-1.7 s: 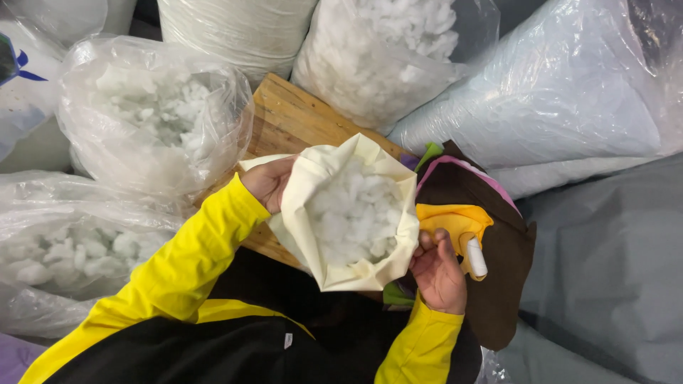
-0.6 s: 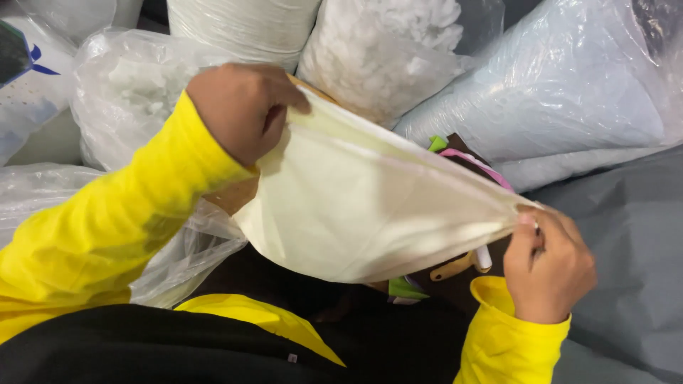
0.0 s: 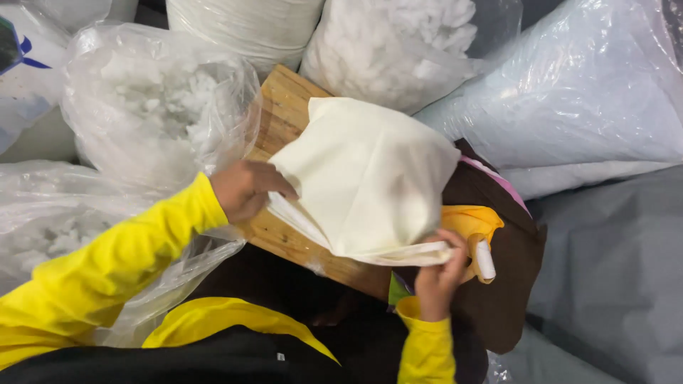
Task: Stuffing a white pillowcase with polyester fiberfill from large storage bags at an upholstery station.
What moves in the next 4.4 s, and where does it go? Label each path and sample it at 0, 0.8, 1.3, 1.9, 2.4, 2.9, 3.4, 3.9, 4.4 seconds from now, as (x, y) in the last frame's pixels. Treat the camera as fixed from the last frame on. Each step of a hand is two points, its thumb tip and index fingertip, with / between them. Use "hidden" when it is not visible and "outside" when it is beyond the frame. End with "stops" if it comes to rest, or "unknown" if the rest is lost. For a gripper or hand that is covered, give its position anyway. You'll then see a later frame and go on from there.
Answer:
cream-white pillowcase: (366, 179) (353, 180) (348, 174) (348, 173) (345, 175) (351, 177) (419, 211) (352, 176) (348, 175)
left hand: (263, 191)/(296, 196) (336, 228)/(347, 218) (328, 227)/(341, 217) (327, 230)/(344, 208) (340, 239)/(351, 205) (323, 235)/(341, 217) (330, 224)/(331, 203) (305, 223)/(284, 192) (354, 165)/(356, 144)
right hand: (438, 243)/(448, 234) (360, 187)/(380, 162) (341, 138)/(363, 112) (373, 169)/(385, 149) (377, 173)/(396, 159) (329, 191)/(341, 166) (364, 233)/(404, 221) (319, 219)/(325, 184) (357, 161)/(367, 142)

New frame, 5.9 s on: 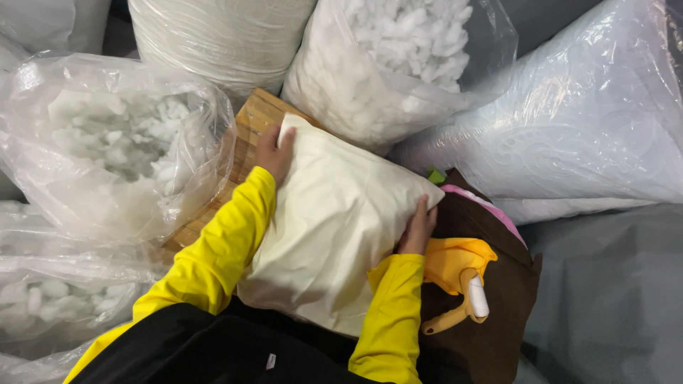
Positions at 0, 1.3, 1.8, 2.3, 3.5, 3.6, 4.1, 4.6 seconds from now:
cream-white pillowcase: (336, 224) (333, 211) (330, 218) (324, 208) (325, 259) (325, 250) (350, 230) (336, 238)
left hand: (291, 126)/(291, 129) (331, 202)/(337, 177) (251, 316)/(267, 274) (288, 280)/(295, 247) (222, 164)/(268, 161) (226, 162)/(261, 154) (252, 150)/(299, 154) (257, 172)/(314, 177)
right hand: (425, 193)/(432, 195) (363, 196)/(376, 176) (318, 316)/(332, 291) (352, 290)/(350, 289) (464, 274)/(469, 263) (463, 272)/(475, 253) (467, 261)/(453, 240) (410, 278)/(420, 257)

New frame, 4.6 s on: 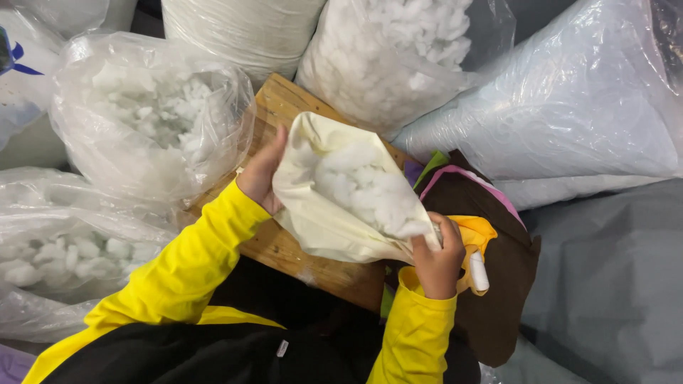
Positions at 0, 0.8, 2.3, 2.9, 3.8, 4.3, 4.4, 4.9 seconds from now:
cream-white pillowcase: (350, 192) (335, 198) (332, 198) (330, 194) (338, 189) (334, 190) (330, 191) (323, 196)
left hand: (284, 125)/(331, 136) (304, 161)/(300, 141) (332, 220)/(345, 174) (346, 197)/(368, 170) (320, 218)/(327, 209) (309, 233)/(312, 227) (286, 233)/(292, 220) (91, 242)/(84, 242)
right hand: (415, 234)/(424, 214) (343, 209)/(334, 204) (372, 209)/(375, 186) (368, 201)/(371, 190) (362, 237)/(371, 231) (357, 246)/(373, 249) (357, 246)/(367, 249) (135, 282)/(134, 281)

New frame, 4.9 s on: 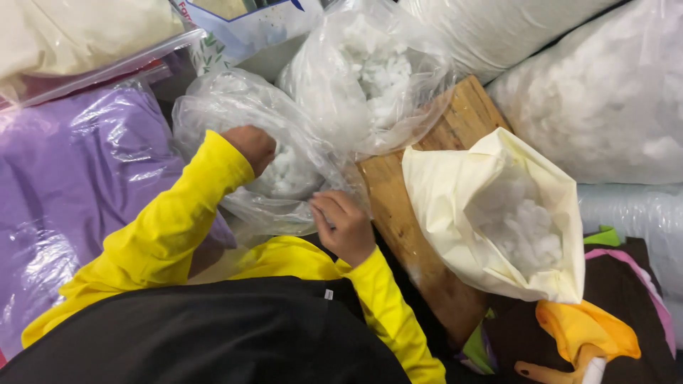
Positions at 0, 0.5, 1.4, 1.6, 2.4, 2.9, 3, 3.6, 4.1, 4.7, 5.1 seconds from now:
cream-white pillowcase: (496, 219) (496, 219) (496, 219) (496, 219) (496, 219) (481, 219) (494, 218) stops
handful of white fiberfill: hidden hidden (284, 152) (318, 169) (557, 235) (517, 223) (537, 224) (522, 208) hidden hidden hidden
left hand: (273, 155)/(269, 152) (250, 169)/(254, 142) (292, 126)/(299, 136) (357, 166)/(357, 171) (493, 255)/(597, 210) (489, 203)/(514, 185) (519, 224)/(543, 184) (431, 175)/(418, 169) (257, 160)/(253, 139) (287, 186)/(295, 168) (309, 181)/(321, 172)
right hand: (311, 205)/(310, 204) (307, 169)/(310, 137) (293, 204)/(321, 140) (327, 189)/(359, 155) (547, 235)/(585, 235) (539, 258)/(552, 240) (540, 257)/(583, 235) (565, 263)/(568, 235) (298, 203)/(294, 176) (330, 174)/(348, 153) (312, 197)/(337, 150)

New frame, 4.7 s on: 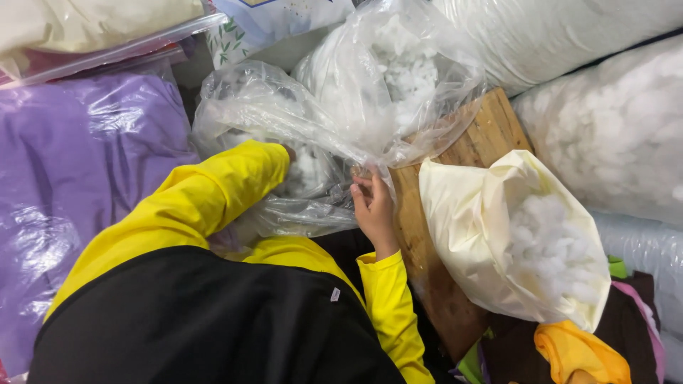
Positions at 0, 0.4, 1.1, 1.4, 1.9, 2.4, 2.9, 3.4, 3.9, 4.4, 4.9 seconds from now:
cream-white pillowcase: (515, 238) (515, 238) (515, 238) (515, 238) (515, 238) (515, 238) (515, 238) (519, 254) (533, 258) (517, 253) (516, 256)
handful of white fiberfill: hidden (336, 184) (405, 197) (492, 225) (585, 254) (565, 268) (599, 284) (553, 259) (566, 268) (542, 249) (524, 261)
left hand: (300, 187)/(310, 168) (329, 192)/(341, 182) (402, 217)/(405, 200) (461, 254)/(472, 239) (564, 255)/(561, 231) (528, 231)/(545, 223) (553, 306)/(629, 262) (513, 241)/(520, 222) (523, 263)/(559, 249) (494, 248)/(530, 241) (496, 261)/(543, 243)
right hand: (353, 187)/(373, 165) (335, 216)/(366, 167) (357, 212)/(388, 186) (479, 229)/(516, 220) (569, 294)/(620, 275) (579, 291)/(601, 275) (596, 276)/(628, 302) (599, 284)/(607, 268) (592, 299)/(602, 278) (541, 280)/(547, 269) (522, 279)/(536, 259)

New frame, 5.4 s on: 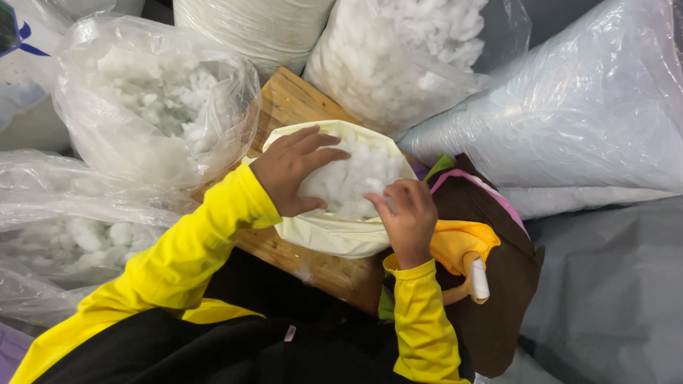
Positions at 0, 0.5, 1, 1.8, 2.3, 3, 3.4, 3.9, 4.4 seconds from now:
cream-white pillowcase: (339, 192) (339, 188) (345, 185) (352, 192) (346, 198) (375, 146) (314, 194) (295, 205) (291, 207)
left hand: (323, 206)/(344, 156) (268, 122)/(265, 117) (270, 142)/(272, 143) (278, 127)/(295, 113) (260, 74)/(285, 78) unknown
right hand: (364, 196)/(386, 197) (432, 201)/(440, 191) (435, 206)/(429, 201) (461, 222)/(471, 240) (506, 233)/(497, 218) (500, 247)/(528, 252) (393, 276)/(395, 272) (342, 322)/(342, 318) (333, 322)/(333, 318)

